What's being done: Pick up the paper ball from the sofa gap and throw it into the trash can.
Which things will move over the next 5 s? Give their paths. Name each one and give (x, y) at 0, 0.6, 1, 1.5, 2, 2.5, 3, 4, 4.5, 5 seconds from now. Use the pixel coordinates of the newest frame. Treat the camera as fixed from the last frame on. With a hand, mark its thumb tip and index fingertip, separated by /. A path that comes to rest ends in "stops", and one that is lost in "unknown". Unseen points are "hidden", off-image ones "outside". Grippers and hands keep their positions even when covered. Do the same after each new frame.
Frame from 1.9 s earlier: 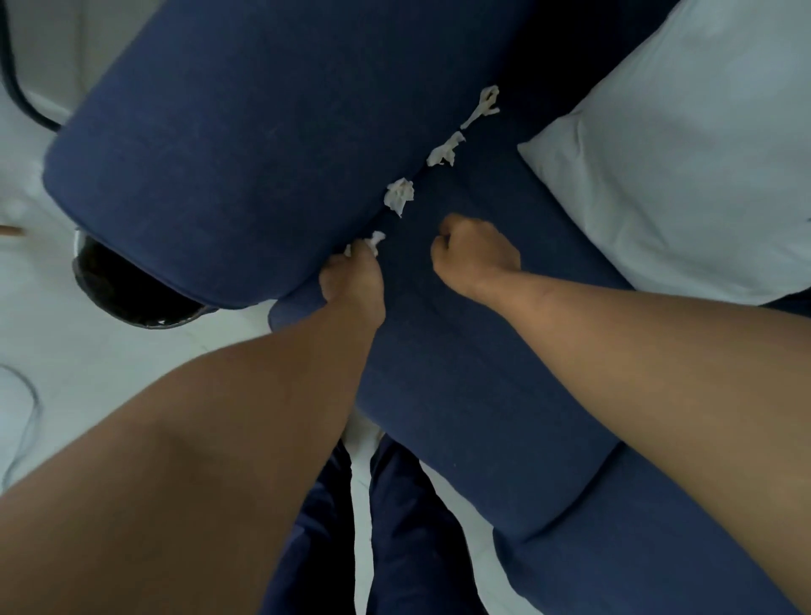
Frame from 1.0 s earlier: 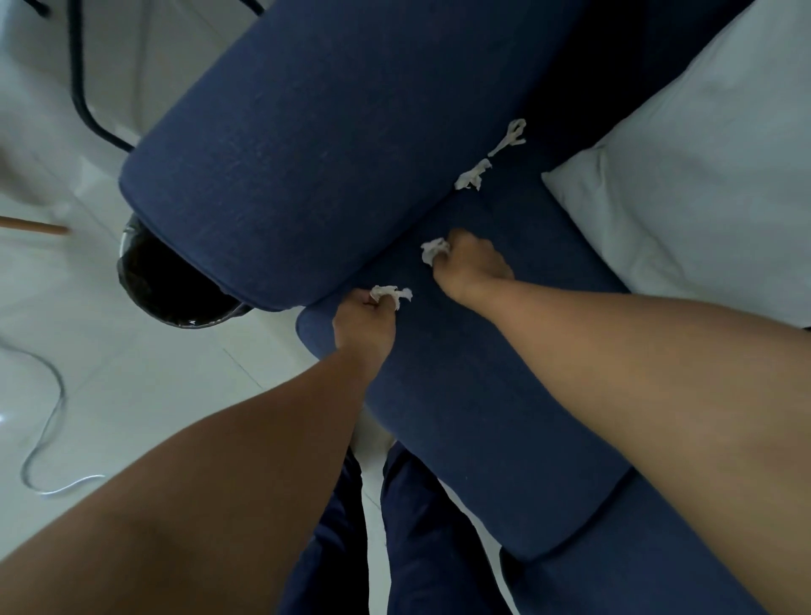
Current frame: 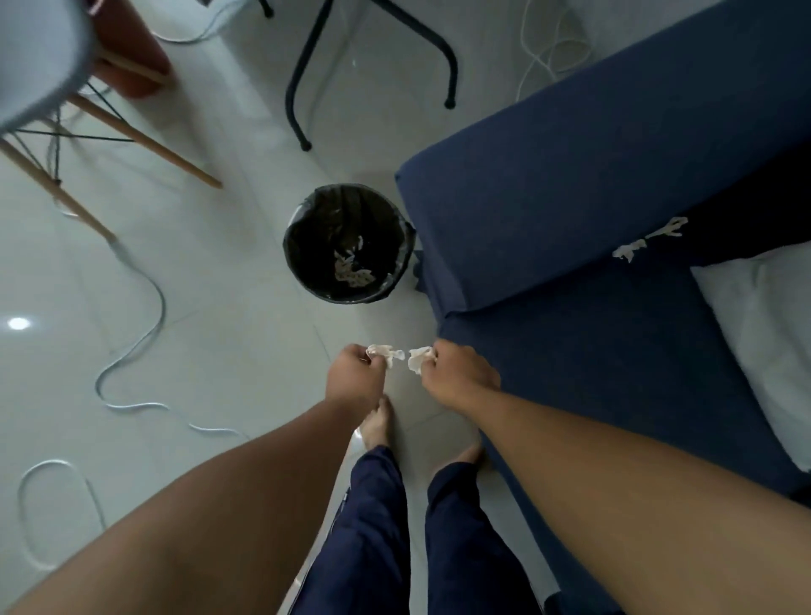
small crumpled white paper: (385, 354) (318, 266) hidden hidden hidden hidden hidden hidden hidden hidden
crumpled white paper ball: (421, 359) (360, 301) (363, 274) (320, 252) hidden hidden hidden hidden hidden hidden
twisted white paper scrap: (629, 250) (629, 250) (629, 250) (629, 250) (629, 250) (629, 250) (629, 250) (629, 250) (641, 244) (612, 271)
left hand: (377, 354)/(374, 360) (309, 265)/(308, 272) (312, 266)/(297, 263) (309, 294)/(298, 281) (322, 308)/(310, 293) (384, 338)/(372, 320) (483, 369)/(477, 379) (635, 283)/(613, 290) (631, 257)/(626, 262) (606, 271)/(599, 285)
right hand: (431, 356)/(434, 363) (373, 296)/(378, 304) (375, 272)/(378, 278) (343, 261)/(360, 236) (364, 312)/(372, 290) (439, 351)/(448, 332) (561, 373)/(570, 351) (686, 364)/(687, 350) (692, 343)/(686, 337) (684, 254)/(683, 255)

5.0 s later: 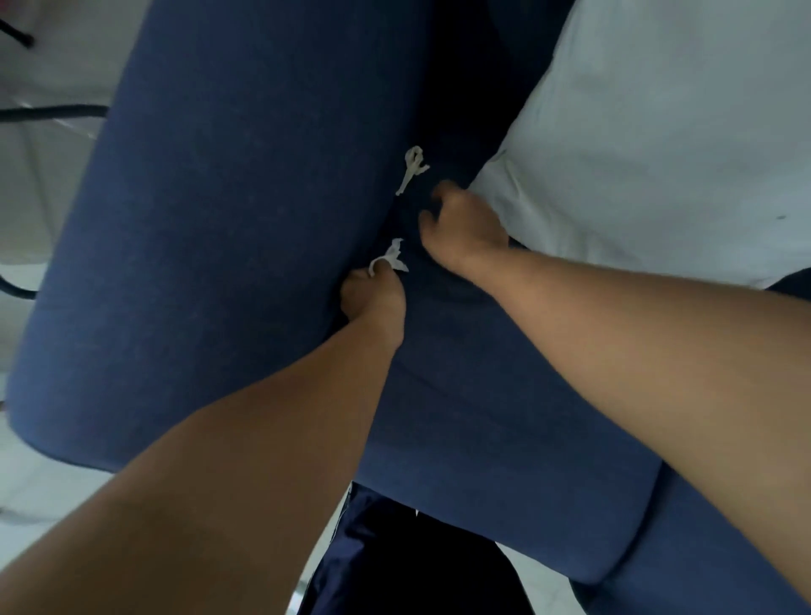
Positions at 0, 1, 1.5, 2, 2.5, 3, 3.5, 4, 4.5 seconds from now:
twisted white paper scrap: (390, 257) (399, 280) (415, 328) (360, 429) (212, 518) (100, 484) hidden hidden hidden
looped white paper scrap: (413, 166) (443, 240) (462, 308) (403, 402) (274, 495) (232, 497) (149, 500) (90, 485) hidden
left hand: (379, 266)/(391, 277) (390, 285)/(392, 292) (405, 327)/(407, 333) (340, 434)/(344, 445) (190, 529)/(199, 526) (80, 496)/(94, 488) (107, 517)/(92, 498) (132, 538)/(123, 521) (152, 530)/(146, 507)
right hand: (426, 205)/(434, 198) (446, 242)/(451, 242) (469, 312)/(471, 308) (412, 402)/(417, 403) (278, 496)/(292, 485) (225, 498)/(253, 485) (150, 496)/(173, 494) (84, 497)/(71, 435) (189, 526)/(206, 487)

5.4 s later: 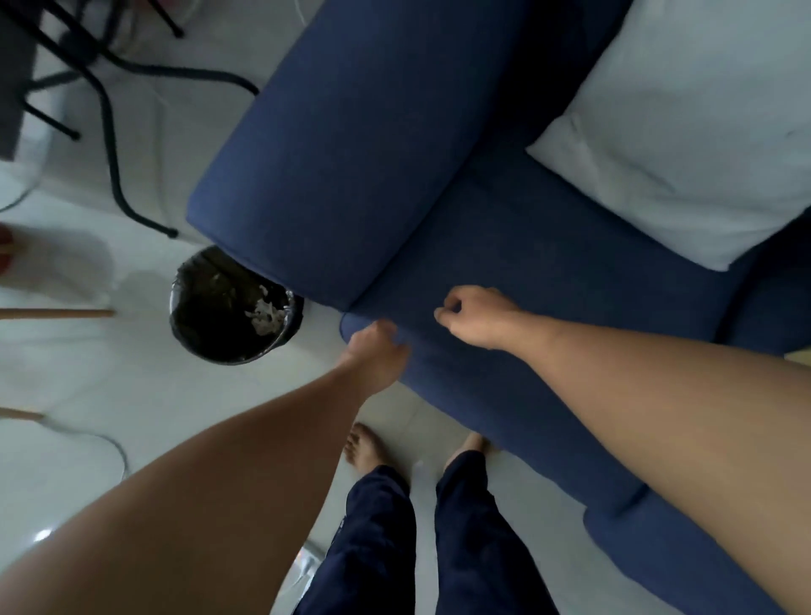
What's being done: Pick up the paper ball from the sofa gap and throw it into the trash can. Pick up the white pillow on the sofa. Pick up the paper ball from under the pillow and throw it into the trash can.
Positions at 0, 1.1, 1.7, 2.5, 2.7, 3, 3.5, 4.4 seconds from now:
white pillow: (691, 120) (691, 120) (702, 118) (566, 301) (560, 301) (560, 303) (557, 296) (557, 296)
left hand: (398, 341)/(393, 331) (736, 115)/(741, 92) (716, 100)/(742, 8) (519, 324)/(535, 296) (512, 349)/(520, 322) (604, 237)/(583, 237) (639, 123)/(600, 129) (596, 122)/(589, 130)
right hand: (435, 309)/(446, 311) (659, 324)/(651, 322) (781, 191)/(764, 201) (649, 244)/(664, 229) (632, 254)/(647, 238) (636, 252)/(644, 241) (626, 263)/(644, 244) (618, 161)/(640, 140)

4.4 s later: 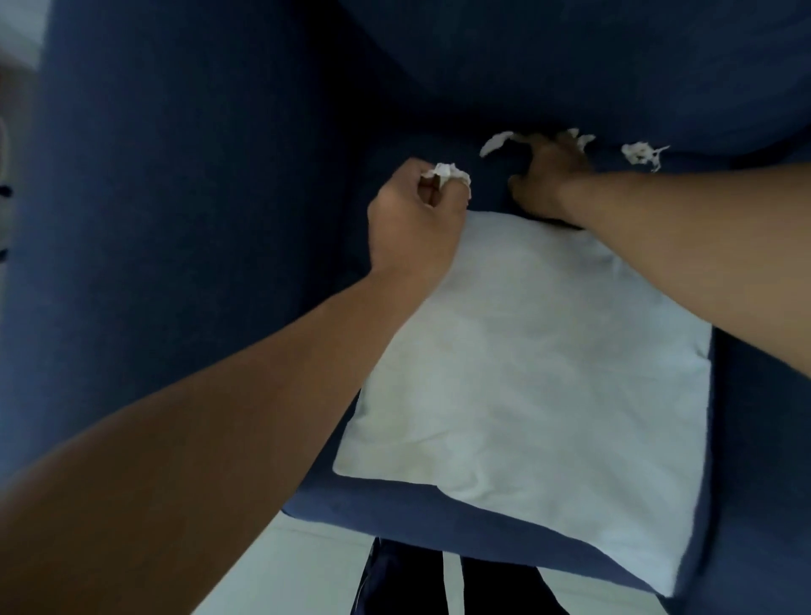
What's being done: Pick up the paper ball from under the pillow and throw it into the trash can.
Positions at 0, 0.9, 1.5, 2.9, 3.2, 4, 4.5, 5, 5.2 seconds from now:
small white paper ball: (447, 175) (443, 196) (340, 319) outside (105, 596) hidden hidden hidden hidden
long twisted paper strip: (503, 139) (548, 178) hidden outside outside (87, 598) hidden hidden hidden
left hand: (452, 181)/(449, 192) (450, 197)/(444, 209) (342, 316)/(348, 335) outside outside/(100, 608) outside outside (306, 578)/(313, 559) (316, 530)/(318, 486)
right hand: (514, 177)/(530, 138) (594, 175)/(577, 183) (479, 234)/(481, 264) (226, 613)/(244, 606) (142, 604)/(145, 591) outside/(145, 581) (286, 592)/(292, 580) (332, 518)/(319, 480) (394, 455)/(378, 405)

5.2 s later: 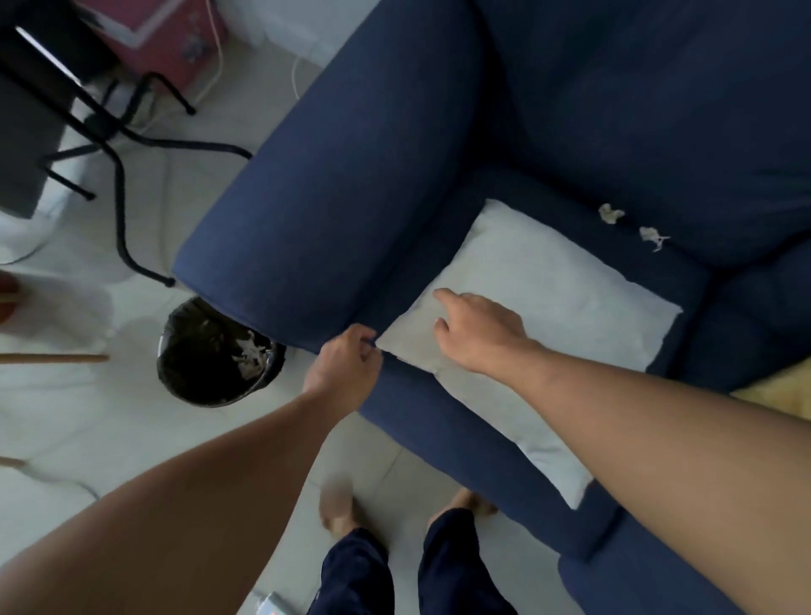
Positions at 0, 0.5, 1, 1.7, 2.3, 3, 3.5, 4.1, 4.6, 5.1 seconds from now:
crumpled white paper wad: (611, 214) (611, 214) (611, 214) (612, 211) (600, 222) (588, 218) (570, 220) (451, 277) (331, 392) (203, 390)
frayed white paper ball: (653, 237) (653, 237) (653, 237) (653, 237) (653, 237) (648, 225) (614, 228) (494, 252) (336, 335) (263, 420)
left hand: (370, 346)/(374, 332) (487, 243)/(483, 231) (612, 223)/(605, 203) (631, 216)/(606, 219) (604, 209)/(597, 216) (595, 203)/(590, 206) (576, 204)/(570, 210) (447, 264)/(449, 272) (319, 385)/(319, 394) (186, 384)/(191, 387)
right hand: (443, 312)/(439, 290) (606, 288)/(606, 272) (683, 278)/(699, 265) (669, 267)/(684, 263) (640, 237)/(656, 243) (662, 229)/(655, 236) (629, 232)/(629, 239) (510, 251)/(516, 262) (347, 335)/(356, 339) (267, 418)/(282, 418)

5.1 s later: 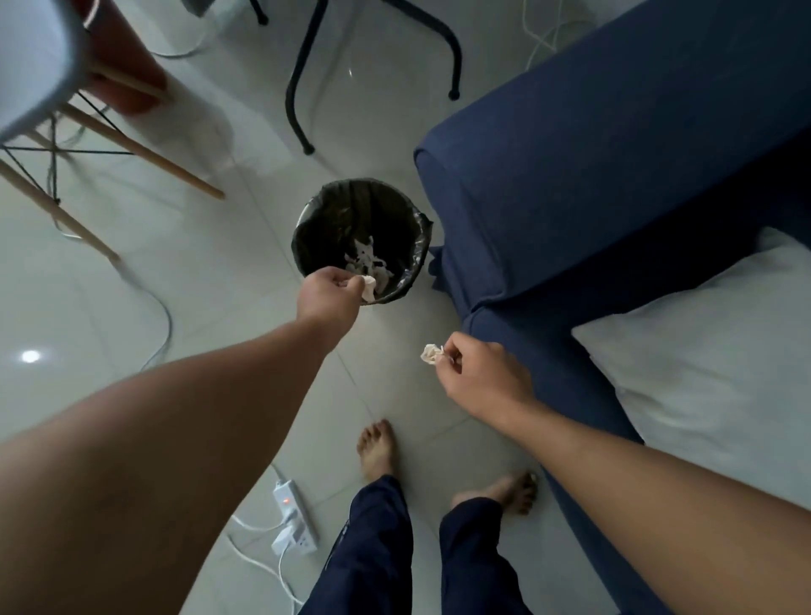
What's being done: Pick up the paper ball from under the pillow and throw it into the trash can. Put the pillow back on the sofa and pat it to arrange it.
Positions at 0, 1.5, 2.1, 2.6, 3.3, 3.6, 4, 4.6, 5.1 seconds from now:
white pillow: (722, 361) (722, 361) (722, 361) (722, 361) (722, 361) (722, 361) (722, 361) (732, 396) (731, 396)
left hand: (358, 275)/(360, 280) (296, 288)/(280, 261) (351, 327)/(338, 294) (487, 374)/(480, 336) (728, 311)/(717, 276) (785, 297)/(767, 260) (795, 285)/(769, 255) (751, 264)/(699, 269) (760, 281)/(701, 309)
right hand: (442, 355)/(453, 362) (341, 314)/(368, 257) (409, 354)/(440, 304) (573, 373)/(590, 330) outside outside outside outside outside

